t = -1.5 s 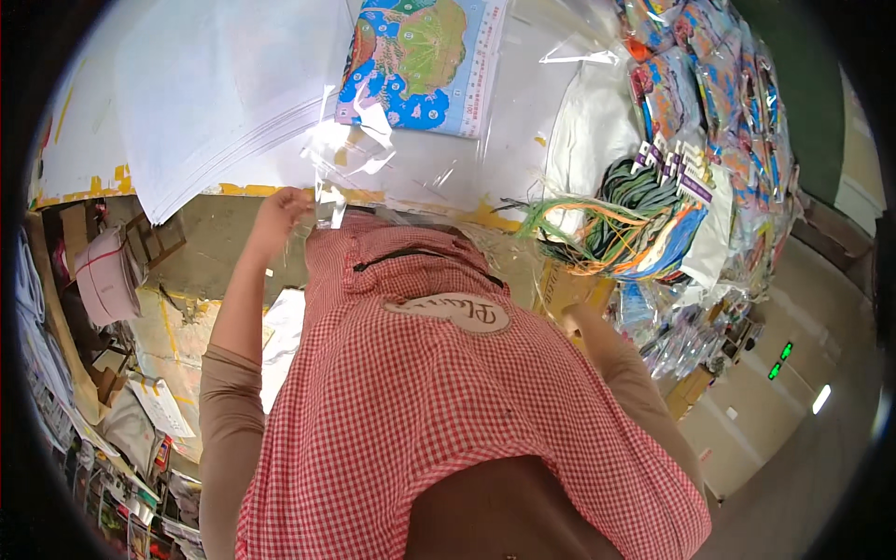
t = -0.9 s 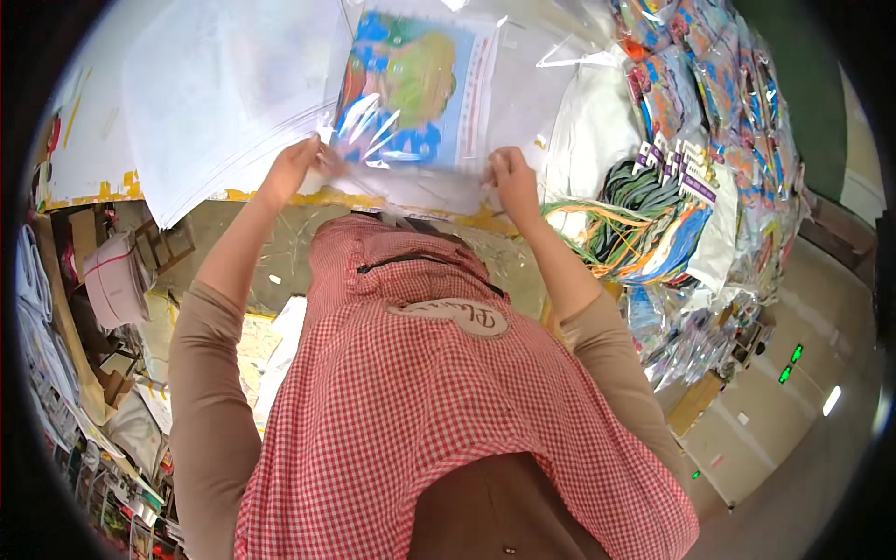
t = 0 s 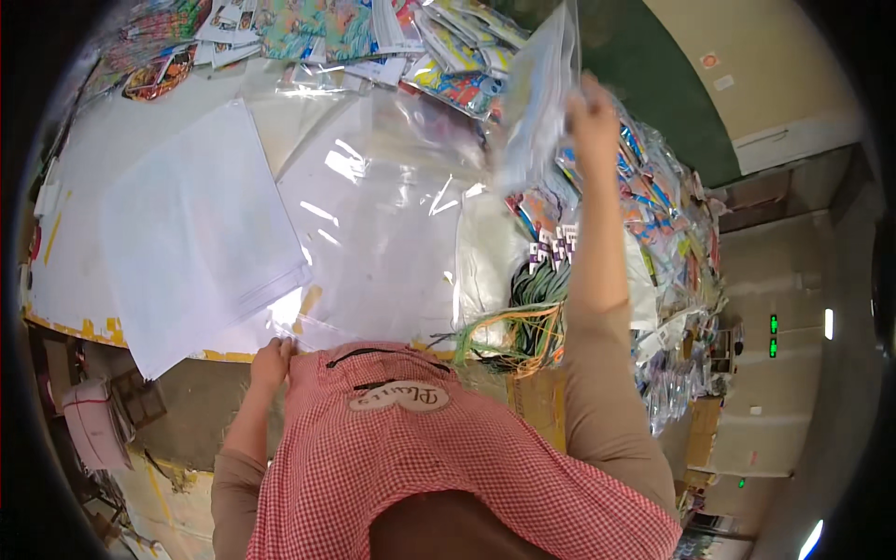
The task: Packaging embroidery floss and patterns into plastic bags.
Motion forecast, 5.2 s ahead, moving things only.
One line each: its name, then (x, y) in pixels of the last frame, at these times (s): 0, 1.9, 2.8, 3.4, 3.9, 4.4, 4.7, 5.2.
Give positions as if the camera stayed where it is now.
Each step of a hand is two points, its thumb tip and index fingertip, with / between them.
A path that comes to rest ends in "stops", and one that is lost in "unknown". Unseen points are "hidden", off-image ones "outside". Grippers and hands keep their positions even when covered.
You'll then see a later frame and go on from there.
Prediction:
colorful printed pattern sheet: (199, 235) (190, 239) (281, 288) (285, 277) (297, 279) (297, 284) (300, 282) (304, 287)
embroidery floss on purple card: (549, 308) (549, 308) (549, 308) (549, 308) (549, 308) (549, 308) (549, 308) (578, 293)
left hand: (288, 339)/(282, 345) (251, 284)/(246, 269) (309, 343)/(311, 304) (296, 318)/(289, 291) (303, 322)/(293, 293) (338, 339)/(327, 305) (340, 341)/(329, 303) (260, 341)/(231, 315)
right hand: (568, 97)/(578, 87) (408, 363)/(409, 358) (397, 292)/(400, 289) (357, 328)/(349, 298) (384, 288)/(391, 291) (388, 296)/(395, 299) (357, 325)/(357, 294) (540, 270)/(551, 263)

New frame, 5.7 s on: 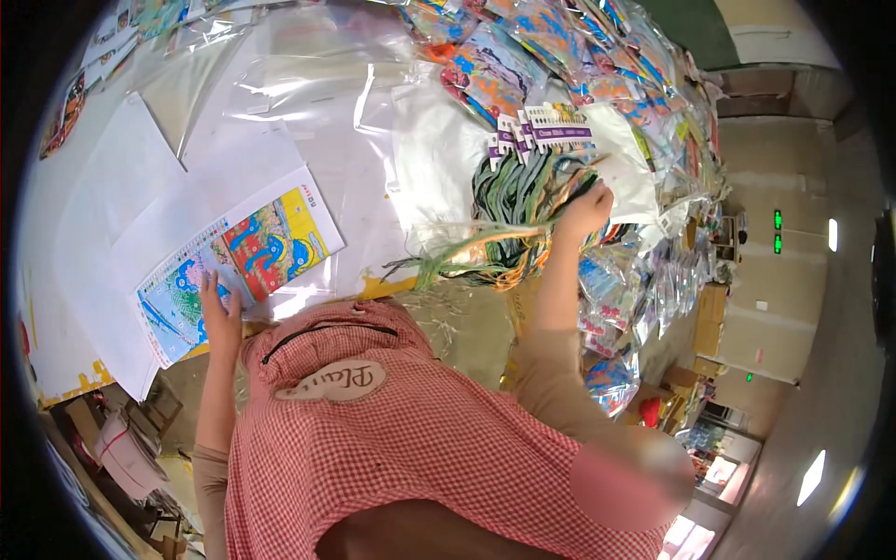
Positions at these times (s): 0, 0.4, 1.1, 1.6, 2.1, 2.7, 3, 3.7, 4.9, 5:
colorful printed pattern sheet: (235, 252) (235, 252) (235, 252) (235, 252) (230, 268) (231, 269) (269, 227) (279, 232) (427, 253) (452, 242)
embroidery floss on purple card: (549, 196) (424, 277) (249, 289) (211, 204) (220, 250) (222, 252) hidden hidden hidden hidden
clear plastic bag: (329, 147) (329, 147) (329, 147) (329, 147) (329, 147) (329, 147) (329, 147) (329, 147) (301, 186) (300, 183)
left hand: (236, 290)/(214, 270) (340, 245)/(345, 234) (244, 276)/(280, 248) (111, 333)/(107, 313) (194, 345)/(199, 343) (235, 304)/(231, 302) (245, 303)/(244, 271) (277, 315)/(239, 273) (271, 258)/(274, 240) (270, 244)/(271, 232)
right hand: (595, 182)/(587, 185) (349, 286)/(350, 262) (222, 274)/(206, 242) (318, 112)/(329, 106) (309, 255)/(317, 230) (318, 253)/(326, 232) (325, 232)/(332, 231) (300, 206)/(307, 194) (468, 258)/(469, 253) (494, 258)/(496, 249)

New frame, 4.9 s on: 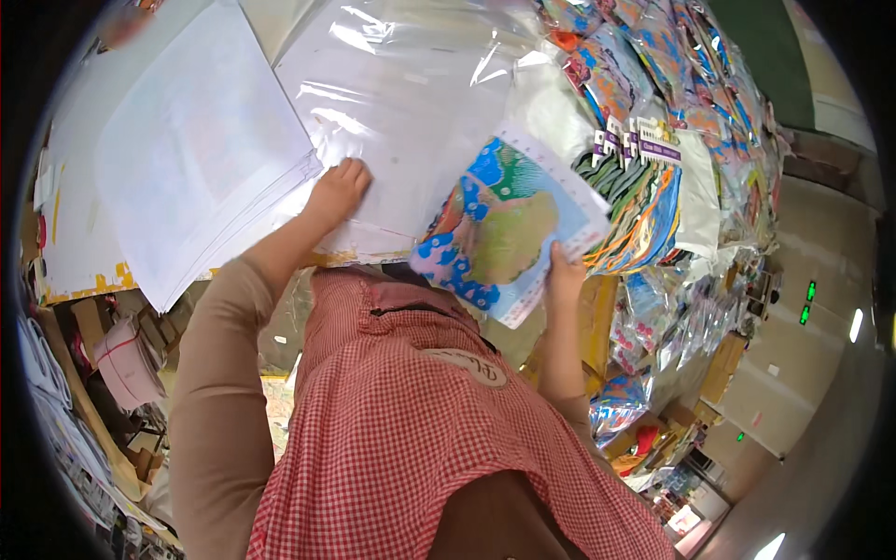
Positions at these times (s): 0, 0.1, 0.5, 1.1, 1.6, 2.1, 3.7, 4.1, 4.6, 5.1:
colorful printed pattern sheet: (510, 227) (537, 224) (621, 289) (447, 228) (408, 210) (399, 208) (365, 116) (367, 122) (354, 122) (355, 107)
clear plastic bag: (406, 126) (403, 123) (407, 137) (419, 121) (425, 132) (402, 149) (377, 141) (377, 141) (365, 136) (369, 125)
left hand: (355, 190)/(363, 173) (355, 176)/(360, 164) (353, 200)/(362, 186) (429, 119)/(423, 122) (416, 161)/(411, 145) (321, 239)/(318, 240) (375, 241)/(376, 231) (372, 241)/(371, 229) (377, 242)/(353, 200) (372, 224)/(345, 182)
right hand: (555, 243)/(555, 239) (581, 251)/(583, 242) (606, 314)/(595, 283) (501, 216)/(501, 211) (467, 174)/(469, 195) (469, 236)/(470, 235) (421, 149)/(420, 151) (415, 162)/(416, 157) (408, 170)/(408, 161) (415, 146)/(415, 139)

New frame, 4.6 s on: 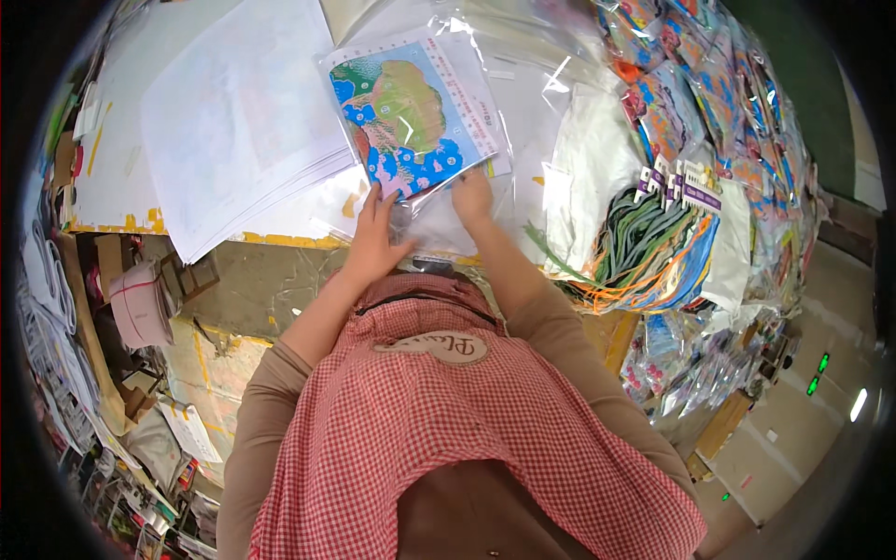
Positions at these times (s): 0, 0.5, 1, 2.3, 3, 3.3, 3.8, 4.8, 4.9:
colorful printed pattern sheet: (412, 118) (417, 104) (423, 111) (414, 154) (412, 161) (401, 168) stops
clear plastic bag: (420, 133) (425, 123) (427, 126) (417, 151) (418, 158) (408, 165) (412, 166) (417, 162) (409, 165)
left hand: (414, 239)/(398, 193) (413, 220)/(393, 174) (416, 223)/(393, 179) (361, 144)/(325, 128) (340, 133)/(296, 124) (330, 132)/(312, 141) (329, 133)/(310, 143) (338, 125)/(320, 138) (336, 124)/(318, 139)
right hand: (455, 174)/(457, 165) (466, 152)/(467, 145) (473, 163)/(472, 154) (473, 158)/(475, 151) (465, 168)/(467, 162) (473, 155)/(475, 159) (463, 176)/(472, 165) (465, 170)/(473, 165) (470, 163)/(477, 160)

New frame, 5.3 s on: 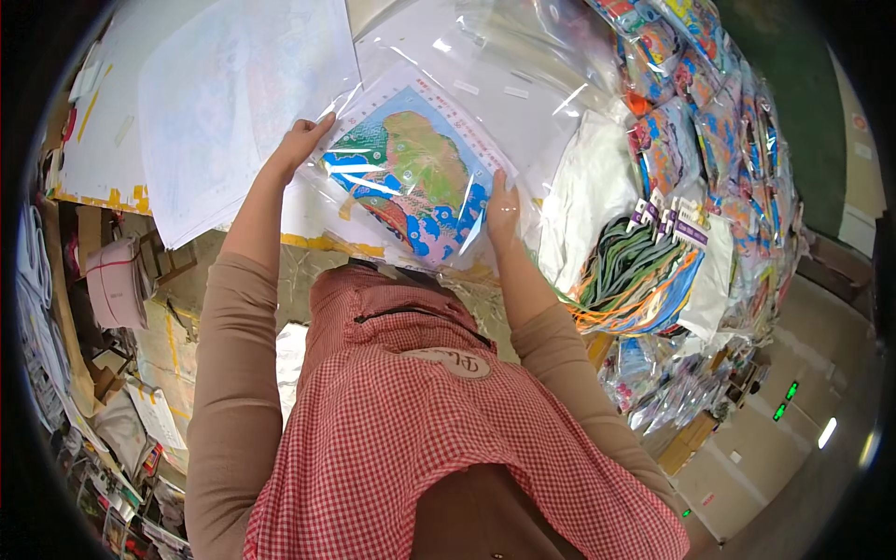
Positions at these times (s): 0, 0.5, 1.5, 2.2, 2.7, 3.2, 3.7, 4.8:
colorful printed pattern sheet: (414, 168) (409, 171) (395, 115) (391, 119) (391, 128) (392, 185) (394, 192) hidden
clear plastic bag: (417, 168) (409, 176) (395, 144) (390, 142) (392, 145) (392, 185) (398, 193) hidden
left hand: (335, 120)/(318, 132) (402, 269)/(389, 245) (358, 267)/(357, 262) (313, 254)/(323, 257) (314, 252)/(331, 234) (306, 211)/(321, 236) (325, 197)/(330, 196) (323, 168)/(316, 146)
right hand: (500, 172)/(499, 170) (446, 241)/(447, 241) (388, 272)/(388, 267) (473, 309)/(477, 300) (489, 252)/(482, 240) (469, 197)/(482, 194) (450, 205)/(447, 186) (520, 204)/(518, 194)

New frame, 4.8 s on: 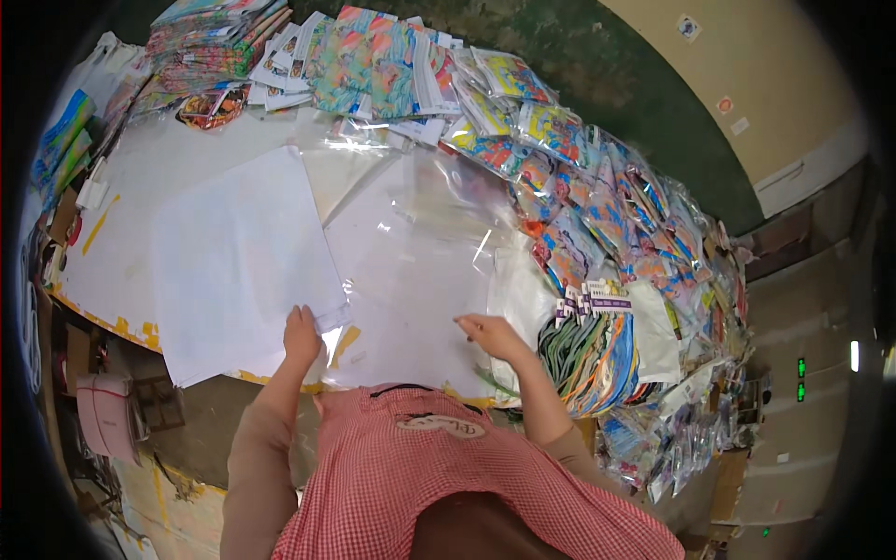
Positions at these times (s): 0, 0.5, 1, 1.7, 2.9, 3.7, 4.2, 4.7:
colorful printed pattern sheet: (245, 263) (243, 265) (323, 333) (338, 336) (323, 342) (323, 342) (323, 342) (328, 349)
embroidery floss on purple card: (591, 353) (591, 353) (591, 353) (591, 353) (468, 366) (462, 290) (340, 276) (327, 320)
left hand: (314, 325)/(308, 307) (302, 322)/(297, 322) (365, 380)/(360, 370) (344, 366)/(343, 340) (419, 343)/(427, 337) (369, 337)/(388, 334) (225, 301)/(228, 297) (295, 375)/(296, 374)
right hand: (464, 323)/(462, 320) (447, 395)/(447, 390) (413, 351)/(418, 336) (404, 373)/(400, 346) (454, 371)/(456, 354) (523, 236)/(529, 229) (436, 265)/(439, 265) (413, 375)/(424, 346)

